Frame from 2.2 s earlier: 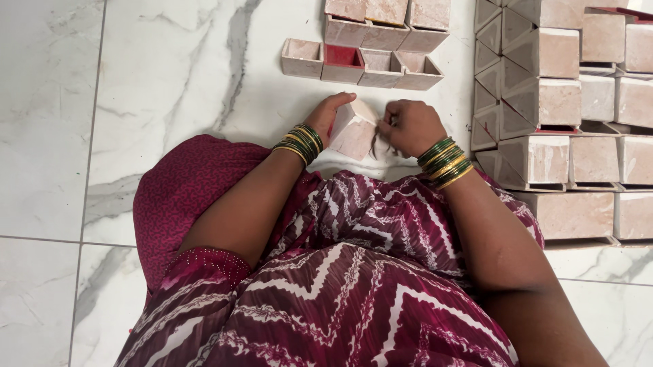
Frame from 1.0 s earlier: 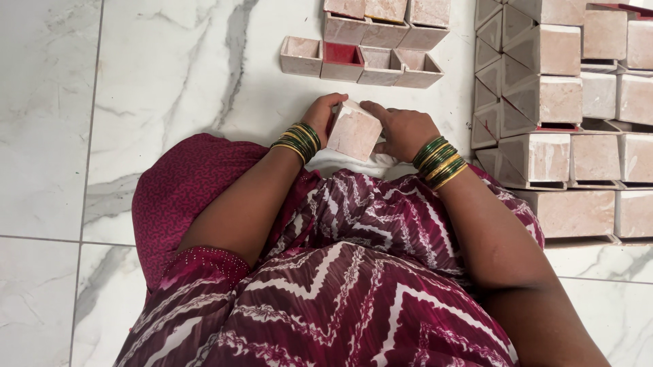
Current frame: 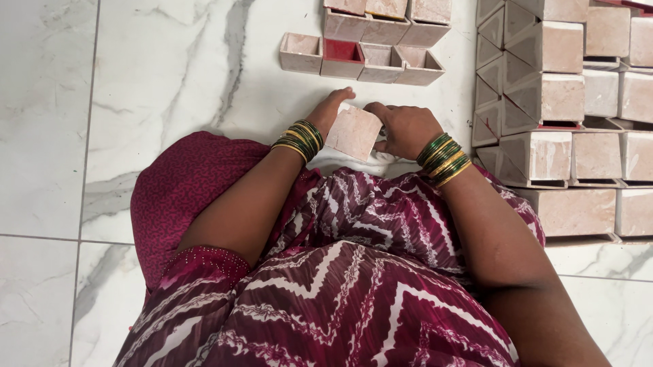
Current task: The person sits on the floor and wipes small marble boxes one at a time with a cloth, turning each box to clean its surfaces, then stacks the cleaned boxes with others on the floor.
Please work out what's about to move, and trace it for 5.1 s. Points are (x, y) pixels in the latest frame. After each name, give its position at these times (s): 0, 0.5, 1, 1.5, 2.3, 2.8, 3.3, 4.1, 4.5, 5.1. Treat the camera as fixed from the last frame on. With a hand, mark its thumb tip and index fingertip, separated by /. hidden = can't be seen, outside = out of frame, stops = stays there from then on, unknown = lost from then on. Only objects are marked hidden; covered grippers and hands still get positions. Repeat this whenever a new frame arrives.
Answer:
triangular marble box: (353, 131) (356, 127) (366, 122) (368, 117) (291, 20) (306, 29) stops
off-white wiping cloth: (383, 154) (388, 152) (395, 157) (407, 164) (397, 167) (396, 171) (394, 172) (391, 172) stops
left hand: (348, 89)/(357, 95) (355, 88)/(350, 104) (371, 130)/(359, 103) (372, 127)/(363, 96) (307, 30)/outside (321, 42)/outside (324, 38)/outside (321, 41)/outside (328, 50)/(284, 6) (322, 50)/(281, 2)
right hand: (376, 148)/(369, 110) (380, 141)/(381, 108) (385, 141)/(390, 125) (391, 155)/(397, 139) (379, 155)/(382, 138) (379, 157)/(382, 143) (378, 160)/(381, 146) (375, 160)/(377, 146) stops

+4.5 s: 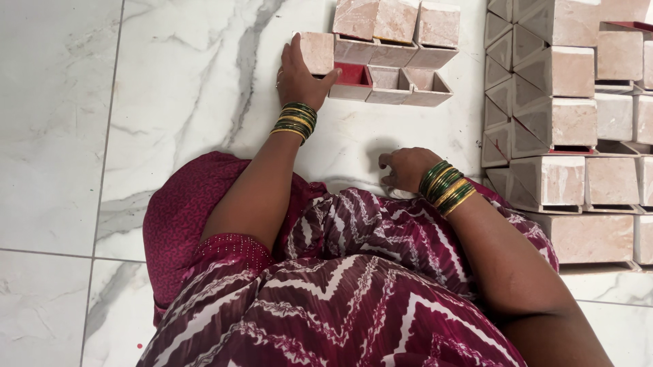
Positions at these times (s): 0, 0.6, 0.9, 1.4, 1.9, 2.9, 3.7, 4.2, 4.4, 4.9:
left hand: (336, 73)/(293, 34) (330, 73)/(290, 30) (326, 73)/(288, 32) (309, 90)/(321, 42) (297, 85)/(320, 43) (286, 67)/(283, 33) (290, 58)/(284, 45) (320, 63)/(283, 28) (321, 62)/(285, 26) (314, 82)/(327, 52)

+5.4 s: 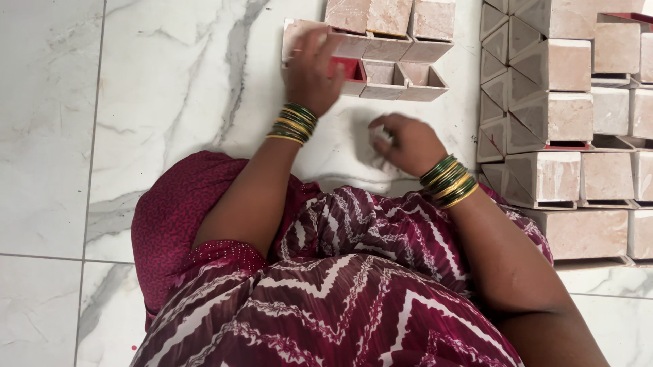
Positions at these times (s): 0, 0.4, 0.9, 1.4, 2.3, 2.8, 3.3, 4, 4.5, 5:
white-streaked triangular marble box: (549, 176) (549, 176) (549, 176) (549, 176) (549, 176) (554, 168) (543, 157) (543, 152) (546, 160) (341, 162)
off-white wiping cloth: (382, 141) (385, 134) (374, 118) (384, 108) hidden hidden hidden hidden hidden (361, 159)
left hand: (338, 68)/(339, 39) (384, 114)/(396, 112) (356, 101)/(353, 86) (289, 182)/(313, 169) (298, 158)/(327, 144) (299, 159)/(328, 147) (301, 160)/(331, 146) (311, 155)/(340, 143) (307, 153)/(336, 140) (316, 129)/(330, 121)
right hand: (374, 142)/(375, 127) (381, 123)/(386, 97) (375, 132)/(387, 116) (386, 115)/(385, 104) (392, 124)/(407, 122) (509, 141)/(545, 136) (490, 142)/(545, 121) (494, 136)/(548, 113) (529, 128)/(572, 111) (351, 175)/(361, 129)

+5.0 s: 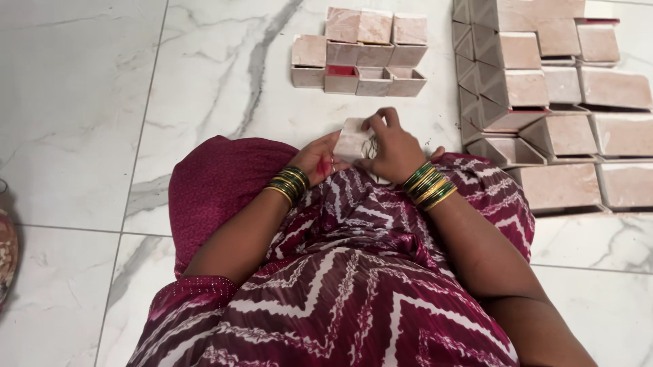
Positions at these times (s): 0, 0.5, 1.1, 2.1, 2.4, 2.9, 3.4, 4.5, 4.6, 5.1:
white-streaked triangular marble box: (353, 142) (348, 137) (351, 137) (345, 134) (343, 129) (342, 119) (350, 136) (356, 118) (357, 117) (349, 115)
off-white wiping cloth: (369, 150) (354, 133) (381, 136) (366, 121) hidden hidden hidden (372, 166) (373, 164) (360, 175)
left hand: (334, 134)/(344, 131) (346, 139)/(352, 126) (336, 132)/(346, 126) (343, 141)/(327, 121) (332, 131)/(331, 124) (311, 115)/(341, 124) (328, 121)/(341, 124) (339, 130)/(346, 130) (342, 133)/(349, 128) (355, 156)/(362, 134)
right hand: (362, 163)/(368, 127) (360, 147)/(354, 117) (382, 130)/(379, 113) (368, 139)/(362, 124) (386, 129)/(390, 130) (378, 141)/(379, 118) (366, 160)/(356, 107) (357, 149)/(383, 98) (356, 148)/(383, 99) (348, 140)/(371, 105)

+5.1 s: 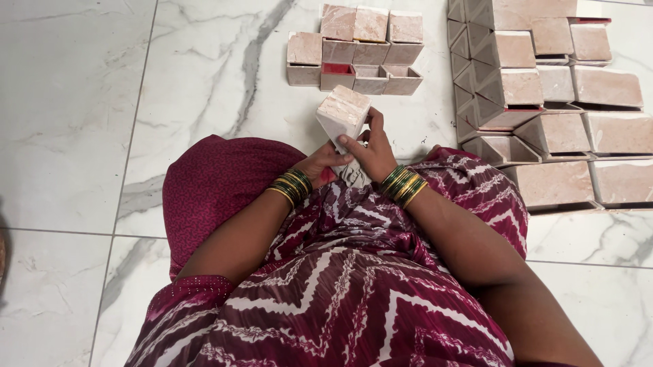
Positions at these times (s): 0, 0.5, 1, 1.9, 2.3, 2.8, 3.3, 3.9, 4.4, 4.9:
white-streaked triangular marble box: (343, 114) (376, 92) (394, 89) (385, 95) (373, 107) (367, 113) (365, 117) (396, 84) (364, 55) (344, 43)
off-white wiping cloth: (353, 173) (356, 158) (354, 165) (356, 167) (357, 169) (360, 172) (360, 172) (356, 165) (356, 165) (366, 179)
left hand: (349, 155)/(355, 133) (343, 154)/(353, 132) (343, 151)/(353, 132) (349, 155)/(357, 142) (350, 159)/(357, 147) (355, 162)/(362, 149) (354, 164)/(359, 147) (345, 151)/(351, 140) (348, 148)/(354, 138) (358, 159)/(364, 149)
right hand: (341, 139)/(364, 104) (375, 105)/(404, 80) (408, 83)/(404, 86) (394, 92)/(405, 96) (377, 105)/(400, 103) (365, 118)/(395, 112) (365, 118)/(391, 111) (393, 84)/(423, 61) (347, 50)/(386, 45) (316, 32)/(364, 29)

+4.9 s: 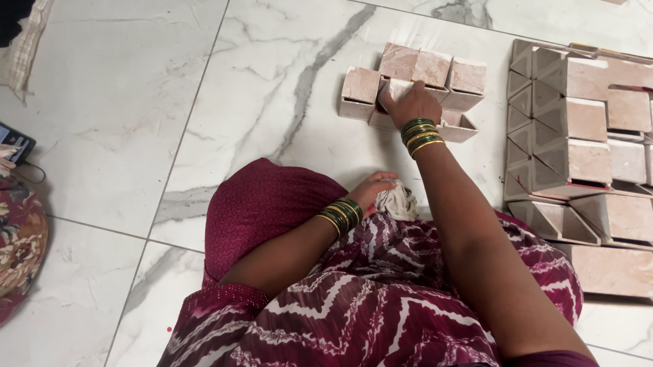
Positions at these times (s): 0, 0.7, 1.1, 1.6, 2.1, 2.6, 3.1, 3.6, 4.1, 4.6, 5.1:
triangular marble box: (576, 163) (576, 163) (576, 163) (576, 163) (576, 163) (576, 163) (576, 163) (575, 162) (451, 161) (392, 170) (391, 173)
off-white wiping cloth: (397, 202) (397, 202) (400, 206) (400, 206) (395, 196) (389, 180) (597, 156) (596, 153) (476, 162) (425, 163) (435, 173)
left hand: (393, 186)/(398, 178) (393, 187)/(399, 180) (397, 190)/(403, 183) (395, 189)/(401, 181) (376, 175)/(392, 162) (375, 183)/(389, 180) (382, 178)/(394, 171) (381, 180)/(393, 171) (378, 166)/(394, 169) (381, 169)/(387, 168) (389, 185)/(392, 169)
right hand: (379, 89)/(415, 90) (383, 107)/(405, 89) (367, 105)/(404, 72) (369, 110)/(396, 81) (402, 184)/(390, 169) (398, 188)/(391, 164) (590, 164)/(624, 150) (567, 163)/(633, 152) (441, 185)/(488, 154) (423, 159)/(428, 147) (457, 146)/(444, 141)

